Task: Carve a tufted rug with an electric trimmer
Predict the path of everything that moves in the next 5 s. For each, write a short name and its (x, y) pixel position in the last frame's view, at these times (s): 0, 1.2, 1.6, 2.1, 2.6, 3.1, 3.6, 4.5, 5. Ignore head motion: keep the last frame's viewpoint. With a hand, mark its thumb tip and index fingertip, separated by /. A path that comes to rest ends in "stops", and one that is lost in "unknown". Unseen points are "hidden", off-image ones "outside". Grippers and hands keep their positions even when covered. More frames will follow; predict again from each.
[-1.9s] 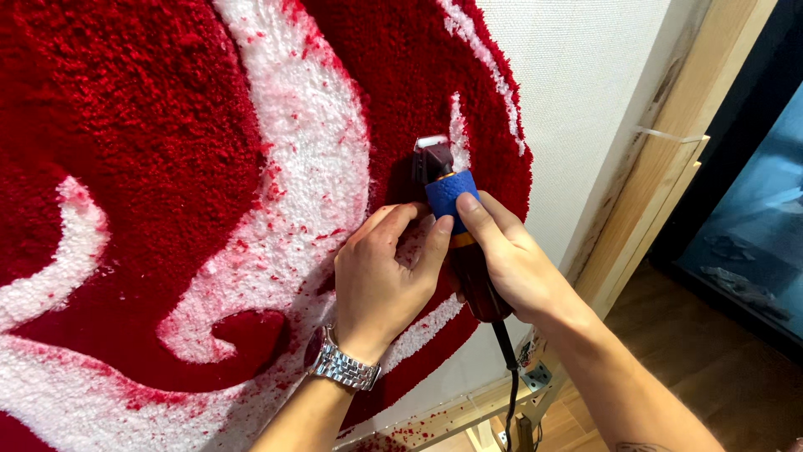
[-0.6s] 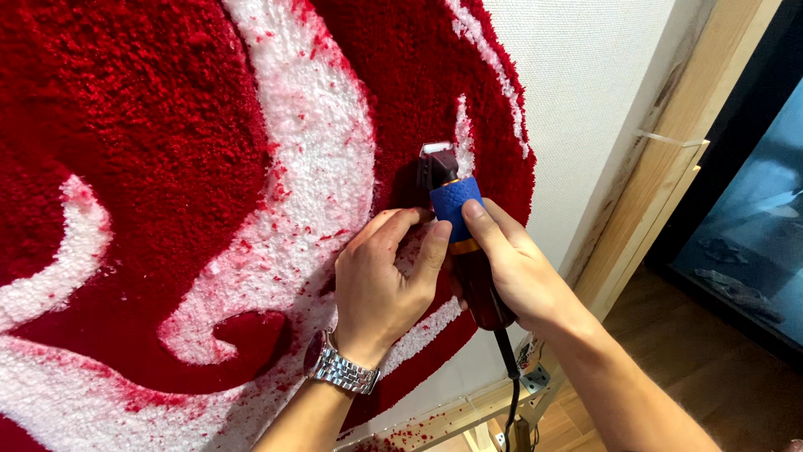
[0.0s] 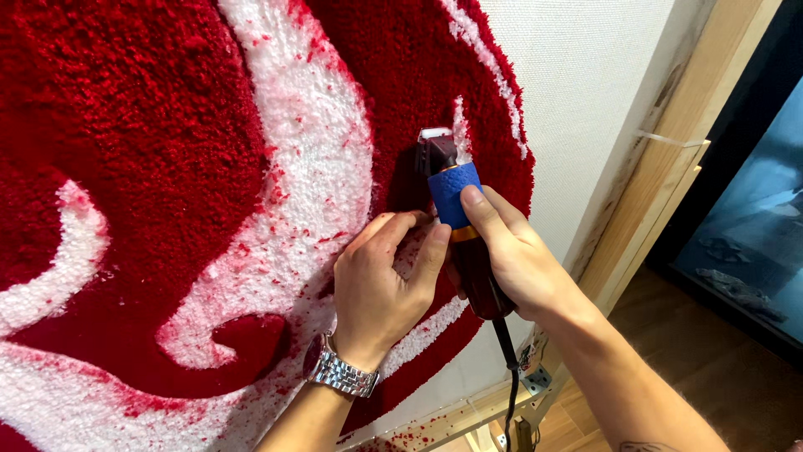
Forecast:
electric trimmer with blue grip: (463, 227) (483, 210) (503, 257) (430, 335) (390, 363) (383, 362) (383, 357) (386, 354) (390, 359)
left hand: (447, 230)/(435, 231) (441, 235)/(434, 230) (433, 254)/(431, 246) (394, 284)/(395, 265) (384, 337)/(390, 310) (379, 339)/(381, 310) (380, 336)/(383, 305) (383, 336)/(385, 307) (386, 338)/(390, 311)
right hand: (467, 190)/(445, 216) (489, 173)/(479, 200) (503, 237)/(490, 219) (429, 313)/(411, 316) (399, 334)/(354, 325) (389, 333)/(345, 325) (390, 327)/(345, 320) (394, 325)/(349, 322) (397, 330)/(357, 320)

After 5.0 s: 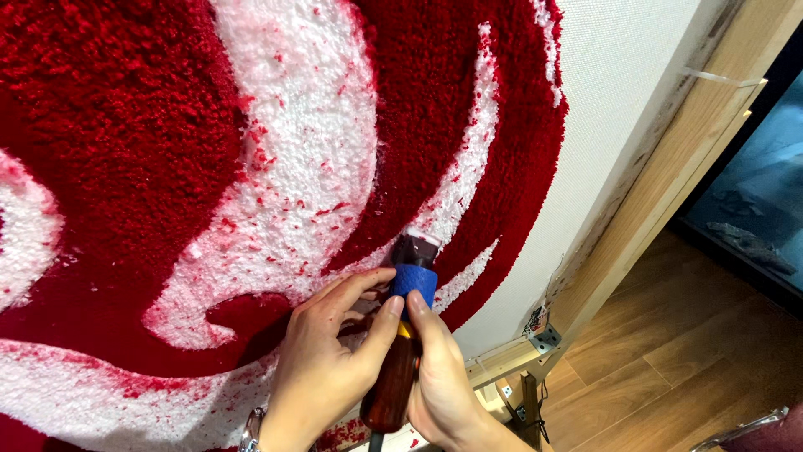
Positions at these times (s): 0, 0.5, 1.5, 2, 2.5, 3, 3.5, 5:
electric trimmer with blue grip: (401, 326) (435, 335) (381, 342) (384, 340) (388, 332) (393, 328) stops
left hand: (397, 306)/(400, 276) (412, 328)/(411, 301) (375, 321)/(357, 292) (379, 321)/(357, 292) (385, 313)/(365, 285) (389, 308)/(371, 282) (395, 302)/(376, 277) (384, 303)/(367, 275)
right hand: (408, 296)/(364, 285) (425, 310)/(417, 311) (391, 306)/(366, 311) (396, 302)/(365, 306) (402, 295)/(376, 307) (408, 292)/(380, 305) (413, 285)/(382, 295) (403, 287)/(377, 292)

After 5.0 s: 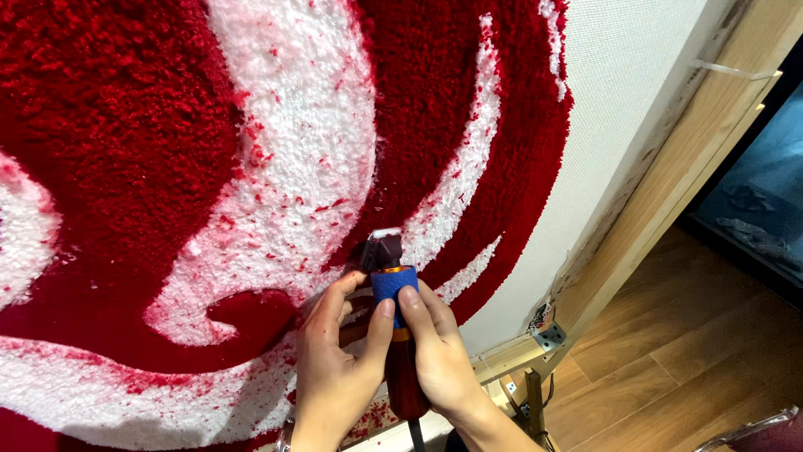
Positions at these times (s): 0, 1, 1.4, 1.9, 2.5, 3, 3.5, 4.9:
electric trimmer with blue grip: (398, 328) (398, 328) (400, 324) (402, 319) (424, 320) (415, 327) (419, 316) (429, 306)
left hand: (386, 306)/(369, 277) (388, 308)/(371, 278) (390, 306)/(371, 275) (393, 302)/(373, 271) (421, 309)/(401, 268) (409, 322)/(394, 276) (415, 318)/(396, 266) (427, 310)/(411, 259)
right hand: (405, 290)/(379, 295) (408, 294)/(382, 285) (411, 288)/(381, 286) (412, 283)/(383, 290) (437, 287)/(414, 274) (422, 296)/(402, 278) (425, 285)/(405, 269) (442, 279)/(422, 272)

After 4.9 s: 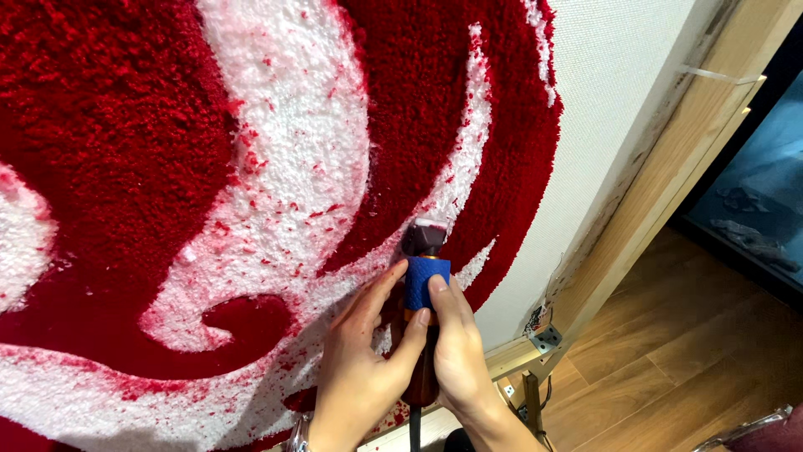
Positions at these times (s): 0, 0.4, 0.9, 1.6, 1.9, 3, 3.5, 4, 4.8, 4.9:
electric trimmer with blue grip: (424, 311) (423, 313) (429, 303) (446, 283) (459, 275) (481, 319) (480, 329) (473, 338) (395, 404) (392, 405)
left hand: (422, 316)/(406, 265) (419, 318)/(401, 265) (426, 310)/(410, 254) (446, 309)/(423, 244) (447, 318)/(430, 257) (435, 321)/(424, 278) (442, 326)/(434, 294) (431, 327)/(435, 317) (385, 395)/(391, 371) (380, 401)/(386, 371)
right hand: (437, 284)/(418, 277) (431, 282)/(412, 271) (439, 271)/(417, 256) (459, 247)/(436, 267) (473, 244)/(456, 239) (476, 293)/(470, 302) (463, 310)/(469, 301) (464, 314)/(462, 312) (394, 385)/(393, 359) (391, 384)/(385, 363)

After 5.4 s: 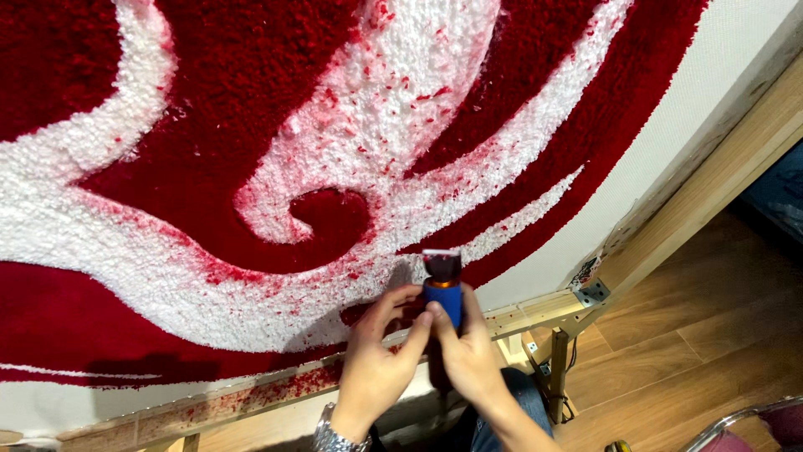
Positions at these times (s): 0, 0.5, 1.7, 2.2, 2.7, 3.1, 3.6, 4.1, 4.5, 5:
electric trimmer with blue grip: (443, 326) (464, 309) (462, 301) (497, 252) (510, 220) (516, 202) (522, 195) (532, 190) (530, 197) (536, 189)
left hand: (428, 318)/(424, 291) (452, 320)/(434, 274) (457, 287)/(451, 265) (490, 253)/(475, 215) (511, 223)/(480, 185) (519, 204)/(490, 165) (524, 199)/(488, 161) (538, 190)/(505, 153) (534, 196)/(500, 160) (541, 188)/(509, 150)
right hand: (434, 306)/(433, 290) (448, 291)/(449, 276) (463, 275)/(449, 265) (506, 235)/(489, 208) (519, 200)/(487, 186) (523, 177)/(491, 168) (531, 167)/(491, 165) (537, 163)/(501, 167) (535, 166)/(499, 171) (541, 156)/(511, 169)

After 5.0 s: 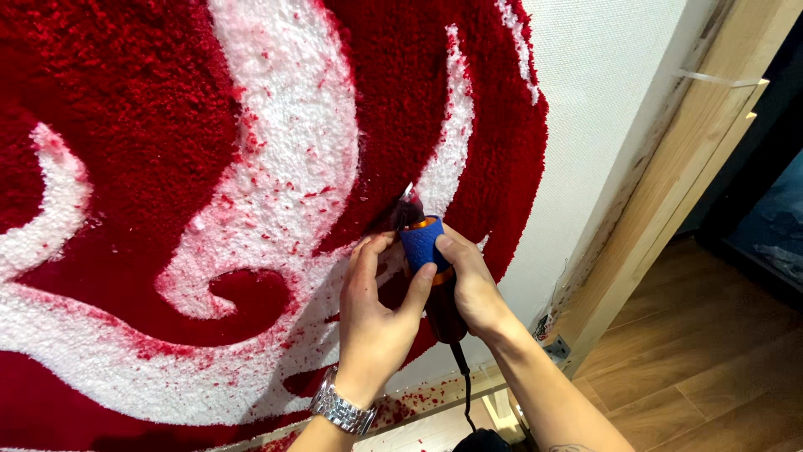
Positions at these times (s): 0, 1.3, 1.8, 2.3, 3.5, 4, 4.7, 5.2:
electric trimmer with blue grip: (432, 267) (434, 263) (434, 259) (436, 254) (444, 245) (448, 241) (450, 241) (452, 235)
left hand: (428, 268)/(402, 236) (428, 262)/(405, 229) (429, 257)/(404, 225) (430, 253)/(406, 219) (440, 241)/(415, 208) (443, 237)/(418, 205) stops
right hand: (438, 238)/(415, 249) (444, 231)/(420, 243) (446, 228)/(425, 243) (447, 223)/(423, 236) (455, 213)/(426, 220) (459, 209)/(431, 218) (457, 207)/(428, 216) (461, 202)/(431, 211)

